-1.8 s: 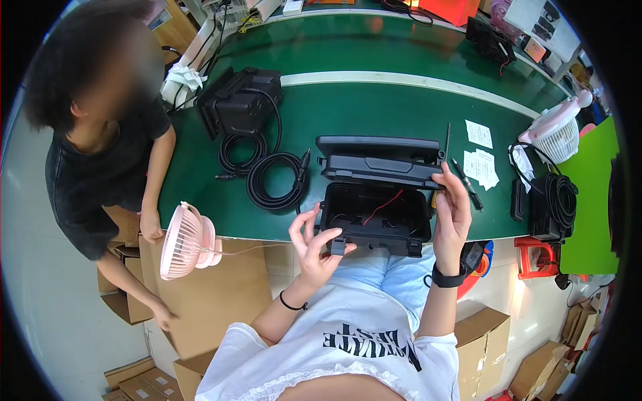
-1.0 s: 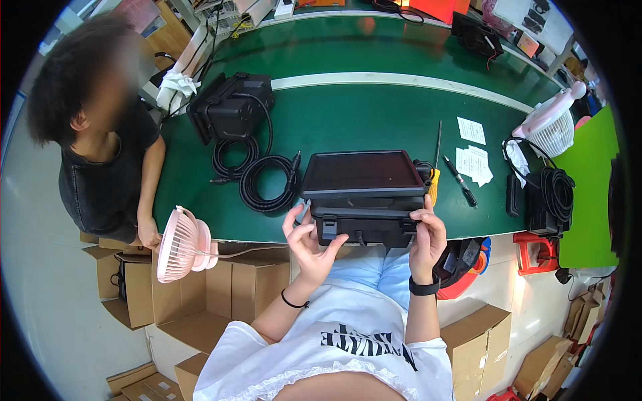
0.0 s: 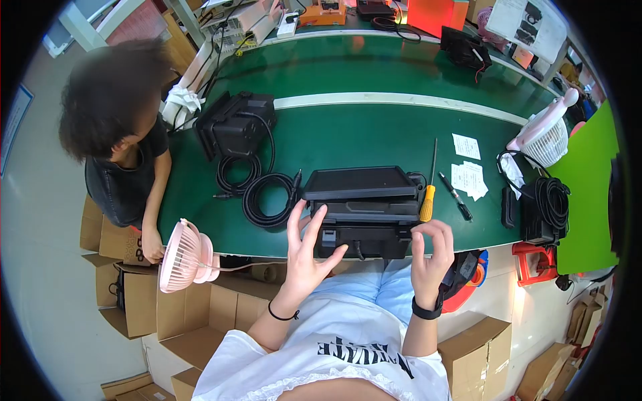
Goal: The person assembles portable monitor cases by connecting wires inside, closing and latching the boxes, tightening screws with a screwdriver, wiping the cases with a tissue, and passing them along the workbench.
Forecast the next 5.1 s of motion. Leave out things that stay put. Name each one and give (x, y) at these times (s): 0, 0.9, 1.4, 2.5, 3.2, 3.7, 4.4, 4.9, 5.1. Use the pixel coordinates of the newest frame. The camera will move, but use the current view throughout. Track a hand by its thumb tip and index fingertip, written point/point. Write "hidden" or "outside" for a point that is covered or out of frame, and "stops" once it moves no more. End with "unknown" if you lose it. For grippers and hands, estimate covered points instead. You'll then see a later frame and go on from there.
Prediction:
black monitor case with hinged lid: (363, 213) (363, 210) (362, 211) (361, 212) (361, 211) (360, 210) (361, 203) (360, 178) (364, 177)
left hand: (341, 246)/(322, 206) (340, 244)/(326, 220) (345, 243)/(328, 216) (343, 246)/(327, 231) (336, 239)/(316, 212) (334, 241)/(298, 197) (336, 222)/(303, 188) (330, 185)/(306, 167) (340, 188)/(316, 161)
right hand: (413, 233)/(418, 229) (408, 231)/(420, 227) (409, 224)/(412, 219) (402, 232)/(409, 214) (403, 232)/(409, 212) (403, 232)/(413, 202) (402, 215)/(413, 190) (417, 216)/(428, 208) (432, 212)/(438, 209)

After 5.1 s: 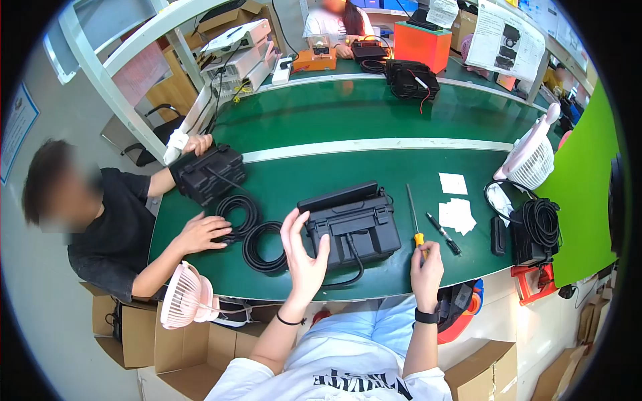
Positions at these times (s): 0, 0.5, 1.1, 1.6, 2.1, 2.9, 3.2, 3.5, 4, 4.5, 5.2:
black monitor case with hinged lid: (351, 226) (353, 223) (344, 204) (348, 203) stops
yellow-handled screwdriver: (418, 236) (426, 256) (414, 274) (392, 269) (393, 270) (385, 272) stops
left hand: (329, 237)/(306, 213) (367, 228)/(372, 192) (356, 188)/(356, 172) (336, 178)/(340, 164) stops
right hand: (419, 252)/(425, 248) (429, 273)/(431, 265) (413, 290)/(423, 277) (394, 284)/(397, 274) (397, 286)/(395, 276) (385, 287)/(387, 280) (386, 288)/(390, 280) (390, 286)/(391, 280) (388, 291)/(385, 282) (391, 290)/(387, 282) (389, 286)/(391, 273)

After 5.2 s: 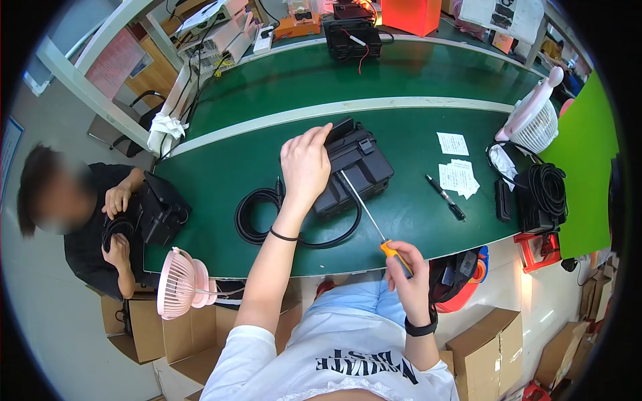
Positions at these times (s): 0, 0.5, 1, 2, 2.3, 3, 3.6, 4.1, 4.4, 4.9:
black monitor case with hinged lid: (344, 166) (343, 166) (344, 166) (344, 166) (343, 167) (354, 223) (351, 235) (348, 236) (347, 228) (237, 169)
yellow-handled screwdriver: (386, 245) (388, 241) (373, 254) (367, 252) (420, 243) (432, 199) stops
coiled black cable: (261, 216) (261, 216) (261, 216) (261, 216) (261, 216) (261, 216) (261, 216) (261, 216) (261, 216) (203, 218)
left hand: (320, 143)/(329, 125) (319, 145)/(327, 126) (316, 145)/(327, 126) (318, 145)/(326, 126) (323, 144)/(328, 127) (373, 246)/(371, 225) (363, 275)/(354, 271) (336, 282)/(293, 215) (340, 259)/(290, 204) (224, 179)/(194, 192)
right hand: (390, 258)/(391, 242) (389, 259)/(390, 239) (374, 268)/(376, 246) (366, 269)/(368, 241) (413, 263)/(415, 245) (415, 219)/(411, 209) (414, 230)/(424, 216) (413, 223)/(422, 207) (408, 209)/(418, 193) (428, 223)/(424, 216)

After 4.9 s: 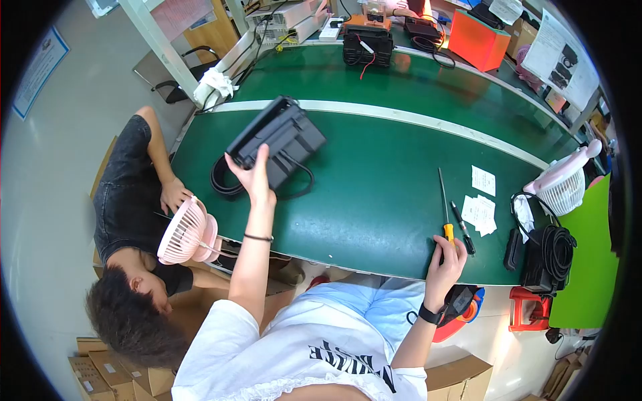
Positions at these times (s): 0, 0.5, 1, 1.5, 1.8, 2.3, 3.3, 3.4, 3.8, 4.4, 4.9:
black monitor case with hinged lid: (278, 140) (258, 131) stops
black monitor case with hinged lid: (367, 46) (367, 46) (367, 46) (367, 41) (381, 47) (401, 105) (382, 201) (384, 211) (388, 215) (376, 221) (375, 212)
coiled black cable: (231, 176) (218, 162) stops
coiled black cable: hidden hidden hidden hidden hidden (387, 100) (385, 204) (384, 223) (393, 228) (298, 181) (298, 181)
left hand: (265, 146)/(229, 150) (243, 173)/(218, 177) (369, 75)/(350, 61) (348, 59)/(338, 57) (366, 71)/(358, 69) (378, 146)/(368, 139) (368, 249)/(366, 232) (363, 268)/(363, 253) (380, 229)/(393, 197) (298, 236)/(286, 214) (344, 276)/(355, 279)
right hand: (441, 247)/(439, 238) (441, 247)/(441, 237) (438, 248)/(438, 239) (437, 246)/(439, 237) (435, 250)/(437, 241) (440, 249)/(440, 242) (435, 251)/(441, 234) (418, 254)/(432, 230) (412, 263)/(429, 239) (414, 266)/(427, 241) (416, 253)/(422, 232)

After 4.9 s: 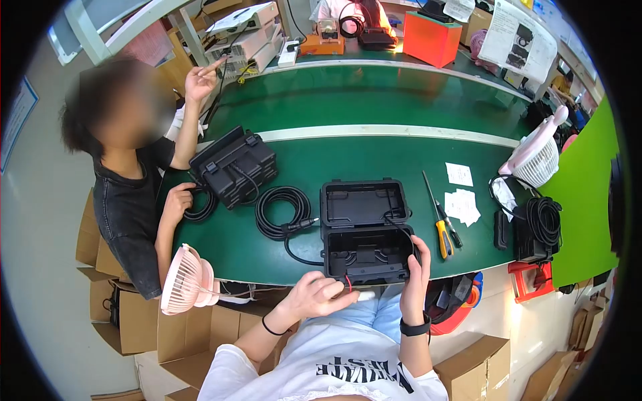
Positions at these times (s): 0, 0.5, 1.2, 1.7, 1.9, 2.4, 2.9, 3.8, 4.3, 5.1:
black monitor case with hinged lid: (366, 231) (365, 233) (368, 239) (372, 239) (376, 238) (380, 234) (380, 233) (381, 235) (380, 231) (382, 240)
left hand: (347, 294)/(359, 295) (342, 260)/(348, 259) (371, 292)/(384, 266) (362, 297)/(368, 270) (365, 297)/(365, 263) (388, 300)/(409, 270) (390, 287)/(405, 268) (390, 301)/(403, 292) (355, 294)/(322, 262) (354, 266)/(327, 248)
right hand: (410, 257)/(412, 237) (410, 259)/(413, 237) (418, 217)/(425, 194) (412, 205)/(416, 181) (419, 213)/(424, 186) (421, 219)/(427, 195) (432, 207)/(431, 186) (437, 208)/(434, 188) (437, 216)/(435, 196) (390, 280)/(421, 251)

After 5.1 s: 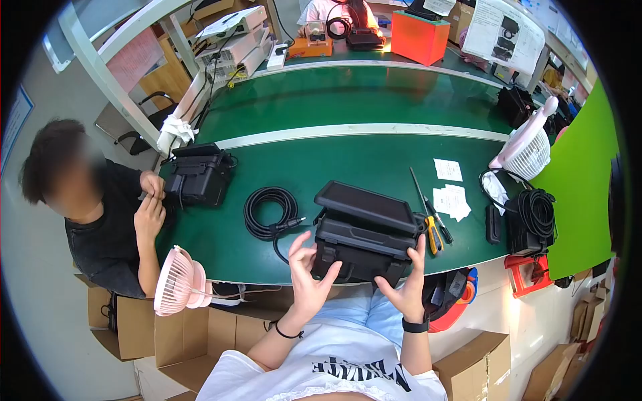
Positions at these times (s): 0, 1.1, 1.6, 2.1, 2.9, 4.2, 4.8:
black monitor case with hinged lid: (365, 236) (362, 230) (362, 227) (363, 229) (362, 225) (341, 181) (339, 177)
yellow-handled screwdriver: (429, 219) (429, 219) (429, 219) (429, 219) (429, 219) (432, 232) (384, 236)
left hand: (341, 264)/(312, 246) (337, 246)/(324, 250) (334, 249)/(309, 207) (333, 249)/(312, 209) (334, 234)/(309, 204) (353, 179)/(342, 154) (327, 153)/(329, 154)
right hand: (378, 277)/(408, 247) (381, 267)/(407, 252) (384, 262)/(390, 252) (384, 264)/(394, 252) (393, 238)/(411, 210) (431, 250)/(438, 233) (385, 264)/(390, 249)

